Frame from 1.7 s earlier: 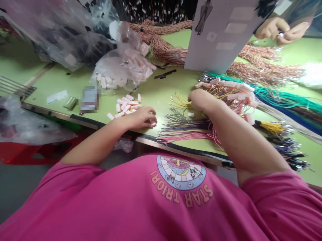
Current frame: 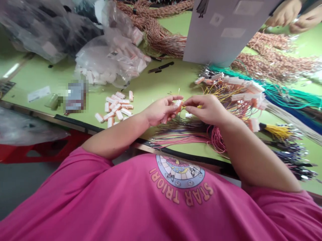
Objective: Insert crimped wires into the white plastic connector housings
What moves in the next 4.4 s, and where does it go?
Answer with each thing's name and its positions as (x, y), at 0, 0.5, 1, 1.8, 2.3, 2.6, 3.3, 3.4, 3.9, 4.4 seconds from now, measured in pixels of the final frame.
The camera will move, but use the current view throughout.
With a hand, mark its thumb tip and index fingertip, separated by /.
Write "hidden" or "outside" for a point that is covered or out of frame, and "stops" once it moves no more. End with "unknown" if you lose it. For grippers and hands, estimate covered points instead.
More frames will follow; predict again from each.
white and orange connector housing: (178, 104) (177, 109) (178, 112) (178, 111) (178, 113) (178, 109) (169, 108) (173, 106) stops
left hand: (181, 107)/(181, 99) (182, 108)/(180, 104) (183, 112)/(180, 109) (181, 112)/(181, 108) (180, 114)/(182, 110) (180, 110)/(181, 106) (176, 106)/(175, 103) stops
right hand: (187, 107)/(184, 107) (187, 106)/(183, 110) (185, 111)/(184, 115) (186, 109)/(184, 113) (185, 110)/(184, 114) (185, 109)/(186, 111) (195, 119)/(194, 122) (195, 118)/(193, 122) (191, 121)/(187, 119) (205, 112)/(204, 115)

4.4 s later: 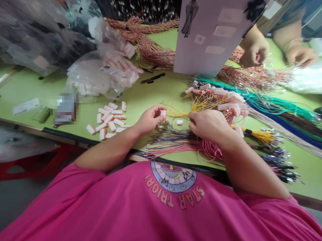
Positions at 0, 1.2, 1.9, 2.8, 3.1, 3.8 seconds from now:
white and orange connector housing: (164, 115) (167, 121) stops
gray crimped wire: (190, 120) (178, 120) stops
left hand: (165, 117)/(166, 112) (171, 121)/(169, 117) (171, 123)/(169, 118) stops
right hand: (193, 122)/(193, 124) (179, 119)/(177, 123) (178, 120)/(175, 123) stops

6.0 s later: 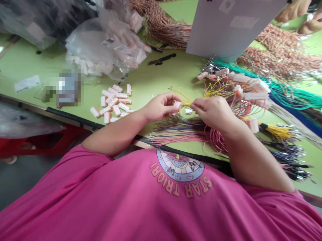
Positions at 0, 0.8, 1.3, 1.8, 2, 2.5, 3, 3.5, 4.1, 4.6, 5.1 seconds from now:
dark crimped wire: hidden hidden (180, 121) (186, 111) (187, 112) (187, 112) (187, 112) hidden hidden hidden hidden
purple crimped wire: hidden hidden hidden hidden hidden hidden hidden hidden (170, 150) (188, 112) (185, 112)
left hand: (181, 111)/(180, 103) (175, 105)/(176, 99) (180, 111)/(178, 102) (182, 110)/(179, 103) (183, 111)/(180, 103) (184, 115)/(180, 106) (185, 116)/(183, 108) (177, 108)/(178, 100) (182, 113)/(180, 104) stops
right hand: (192, 106)/(193, 110) (184, 125)/(183, 127) (181, 124)/(176, 128) (188, 111)/(185, 116) (188, 112)/(187, 119) (187, 112)/(186, 119) (184, 112)/(185, 119) (188, 127)/(187, 130) (174, 147)/(169, 151) (189, 113)/(188, 117) (188, 114)/(187, 119)

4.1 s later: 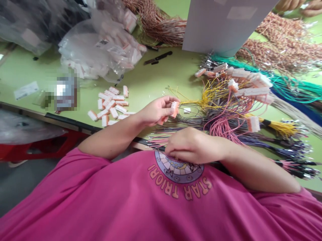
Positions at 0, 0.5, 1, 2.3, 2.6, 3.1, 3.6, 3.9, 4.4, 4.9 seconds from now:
white and orange connector housing: (175, 109) (174, 108) (174, 110) (172, 107) (173, 110) (173, 110) (173, 109) (173, 108) (191, 95) (247, 118)
yellow crimped wire: (192, 103) (191, 102) (191, 103) (189, 103) (190, 103) (190, 103) (190, 102) (191, 101) (205, 97) hidden
purple crimped wire: (168, 152) (185, 112) (183, 112) hidden hidden hidden hidden hidden hidden hidden
pink crimped wire: hidden hidden hidden (186, 133) (168, 143) (186, 116) (184, 116) (182, 114) (203, 101) hidden
left hand: (179, 113)/(177, 104) (179, 111)/(177, 103) (180, 112)/(177, 106) (175, 111)/(176, 104) (179, 113)/(178, 105) (179, 110)/(177, 104) (180, 112)/(175, 103) (180, 111)/(174, 103) (179, 116)/(179, 105) (168, 115)/(175, 108)
right hand: (171, 149)/(166, 154) (186, 113)/(186, 117) (185, 114)/(185, 119) (191, 132)/(189, 134) (172, 145)/(165, 146) (187, 118)/(187, 116) (185, 117)/(186, 121) (182, 116)/(181, 120) (200, 102)/(197, 107) (253, 116)/(251, 119)

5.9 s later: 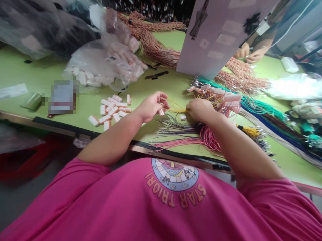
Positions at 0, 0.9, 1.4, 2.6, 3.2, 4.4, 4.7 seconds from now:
white and orange connector housing: (160, 111) (171, 114) (175, 111) (177, 118) (170, 109) (176, 117) (176, 119)
gray crimped wire: hidden hidden hidden hidden (182, 125) (183, 118) (182, 118)
left hand: (164, 109)/(166, 99) (173, 119)/(172, 109) (179, 113)/(176, 108) (183, 120)/(181, 115) (173, 111)/(172, 105) (181, 120)/(178, 114) (182, 122)/(179, 116)
right hand: (191, 110)/(188, 111) (183, 113)/(180, 111) (185, 112)/(182, 115) (182, 115)/(180, 119) (187, 123)/(187, 126) (184, 118)/(183, 122) (181, 120)/(181, 122)

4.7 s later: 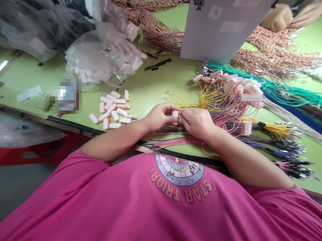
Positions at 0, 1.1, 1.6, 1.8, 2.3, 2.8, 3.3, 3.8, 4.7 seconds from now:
white and orange connector housing: (175, 116) (169, 105) (170, 107) (170, 107) (170, 107) (170, 108) (174, 113) stops
purple crimped wire: hidden hidden hidden hidden (176, 127) (171, 124) (184, 113) stops
left hand: (181, 120)/(179, 112) (171, 108)/(172, 100) (172, 109)/(173, 102) (172, 110)/(173, 102) (172, 111)/(173, 103) (173, 111)/(174, 104) (178, 114)/(178, 108) (181, 119)/(178, 110) (179, 116)/(177, 109)
right hand: (182, 116)/(182, 119) (185, 128)/(184, 131) (184, 128)/(183, 131) (182, 129)/(181, 130) (179, 130)/(178, 128) (172, 129)/(172, 129) (185, 113)/(183, 117) (184, 116)/(181, 120) (183, 113)/(183, 118)

